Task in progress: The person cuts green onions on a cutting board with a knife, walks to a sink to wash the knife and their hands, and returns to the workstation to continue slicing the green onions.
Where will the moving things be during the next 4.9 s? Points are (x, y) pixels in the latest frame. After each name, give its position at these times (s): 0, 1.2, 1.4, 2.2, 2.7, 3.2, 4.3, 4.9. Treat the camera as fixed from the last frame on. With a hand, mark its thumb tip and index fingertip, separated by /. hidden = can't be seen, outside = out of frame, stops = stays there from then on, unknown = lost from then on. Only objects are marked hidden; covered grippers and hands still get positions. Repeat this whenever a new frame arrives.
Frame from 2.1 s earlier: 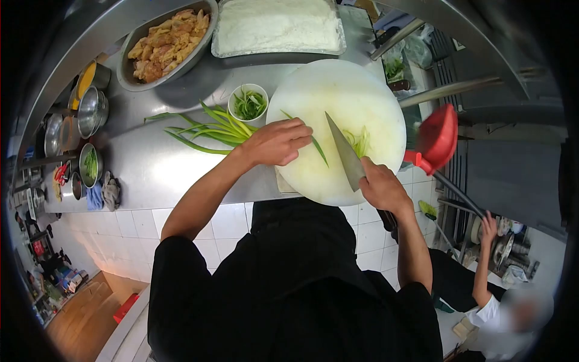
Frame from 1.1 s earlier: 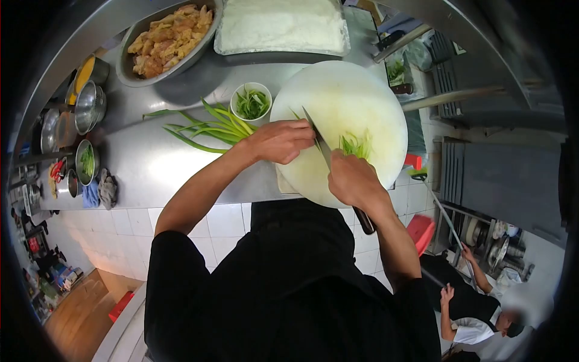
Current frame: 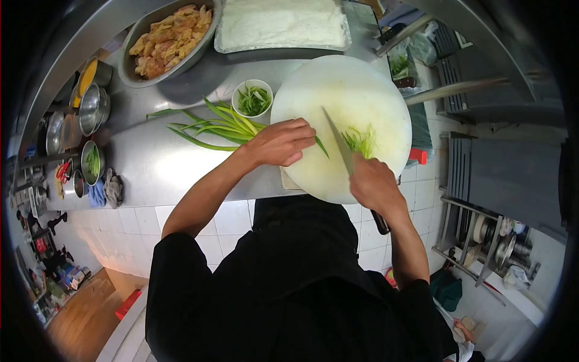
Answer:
chef's knife with dark handle: (348, 158) (403, 161) (381, 157) (374, 168) (396, 154) (412, 152) (392, 143) (395, 147)
green onion leaf piece: (316, 139) (309, 147) (318, 164) hidden hidden hidden hidden hidden
pile of sliced green onion: (359, 142) (359, 142) (359, 142) (359, 160) (390, 164) (352, 166) (257, 97) (256, 100)
left hand: (295, 151)/(312, 142) (304, 149)/(313, 140) (312, 162)/(312, 159) (367, 144)/(390, 124) (372, 145)/(393, 130) (340, 172)/(360, 171) (251, 95)/(252, 88) (257, 89)/(257, 87)
right hand: (359, 177)/(360, 169) (405, 181)/(402, 161) (383, 190)/(383, 168) (379, 195)/(378, 177) (398, 189)/(404, 169) (412, 187)/(420, 168) (399, 180)/(403, 160) (398, 182)/(403, 161)

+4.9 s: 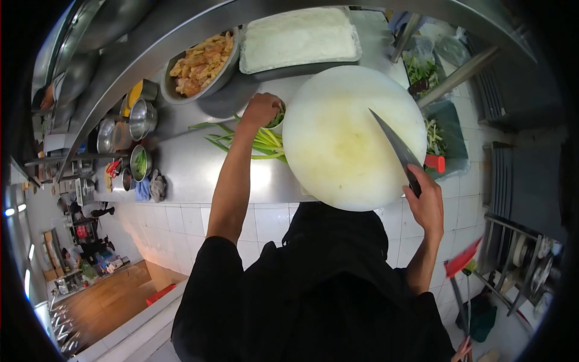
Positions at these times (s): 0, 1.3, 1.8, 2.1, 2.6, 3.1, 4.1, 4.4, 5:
chef's knife with dark handle: (404, 152) (371, 126) (371, 128) (371, 128) (371, 128) (371, 128) (386, 147) (395, 178) (362, 172)
whole green onion stalk: hidden (265, 157) (265, 157) (261, 157) (239, 156) (275, 135) (311, 144) (313, 137) (314, 132)
left hand: (275, 104)/(276, 102) (252, 123)/(252, 117) (252, 152)/(252, 148) (262, 159)/(262, 152) (234, 162)/(237, 154) (281, 141)/(279, 129) (330, 163)/(334, 157) (331, 157)/(335, 150) (330, 157)/(337, 152)
right hand: (408, 188)/(411, 166) (382, 160)/(381, 142) (327, 262)/(309, 248) (330, 255)/(312, 244) (393, 193)/(392, 185) (344, 195)/(340, 191) (405, 174)/(403, 156) (406, 191)/(411, 187) (373, 190)/(374, 180)

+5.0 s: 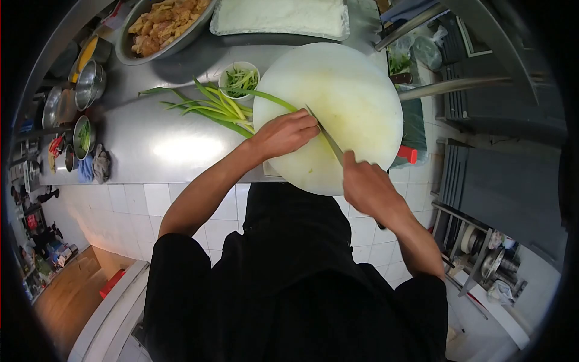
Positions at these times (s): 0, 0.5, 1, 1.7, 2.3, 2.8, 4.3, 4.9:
chef's knife with dark handle: (341, 157) (334, 152) (345, 147) (318, 132) (329, 143) (319, 131) (327, 140) (327, 151)
whole green onion stalk: (291, 108) (290, 105) (278, 96) (283, 95) (283, 93) (286, 93) (299, 108) (307, 111)
left hand: (304, 137)/(312, 132) (303, 139)/(311, 134) (291, 125)/(298, 119) (293, 127)/(299, 122) (294, 123)/(299, 119) (295, 122)/(300, 119) (289, 131)/(305, 125) (290, 129)/(307, 124)
right hand: (352, 177)/(353, 167) (346, 173)/(349, 162) (355, 157)/(358, 150) (326, 143)/(332, 139) (336, 154)/(340, 147) (327, 142)/(331, 136) (334, 145)/(340, 139) (331, 163)/(337, 154)

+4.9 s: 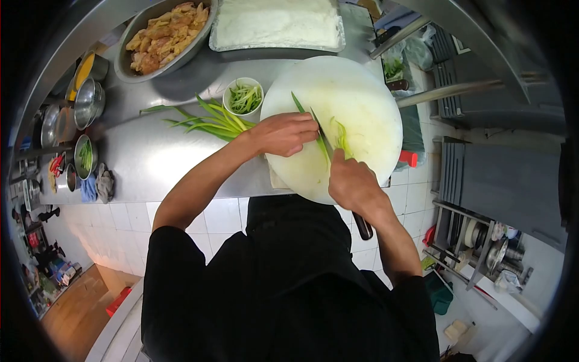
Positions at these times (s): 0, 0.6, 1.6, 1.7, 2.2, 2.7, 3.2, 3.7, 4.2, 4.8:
chef's knife with dark handle: (334, 163) (333, 147) (360, 165) (356, 165) (337, 166) (350, 145) (333, 156) (373, 156) (350, 164) (336, 156)
whole green onion stalk: (313, 125) (313, 128) (320, 139) stops
left hand: (297, 143)/(313, 137) (295, 145)/(313, 140) (309, 135)/(317, 132) (310, 137)/(317, 134) (309, 140)/(312, 137) (306, 140)/(314, 136) (305, 141)/(314, 138) (305, 149)/(319, 143) (302, 145)/(310, 139) (300, 144)/(314, 137)
right hand: (340, 174)/(344, 165) (342, 151)/(344, 145) (370, 176)/(373, 170) (368, 176)/(370, 170) (348, 181)/(352, 176) (353, 149)/(359, 146) (337, 164)/(344, 159) (383, 168)/(381, 153) (365, 177)/(363, 158) (347, 167)/(349, 155)

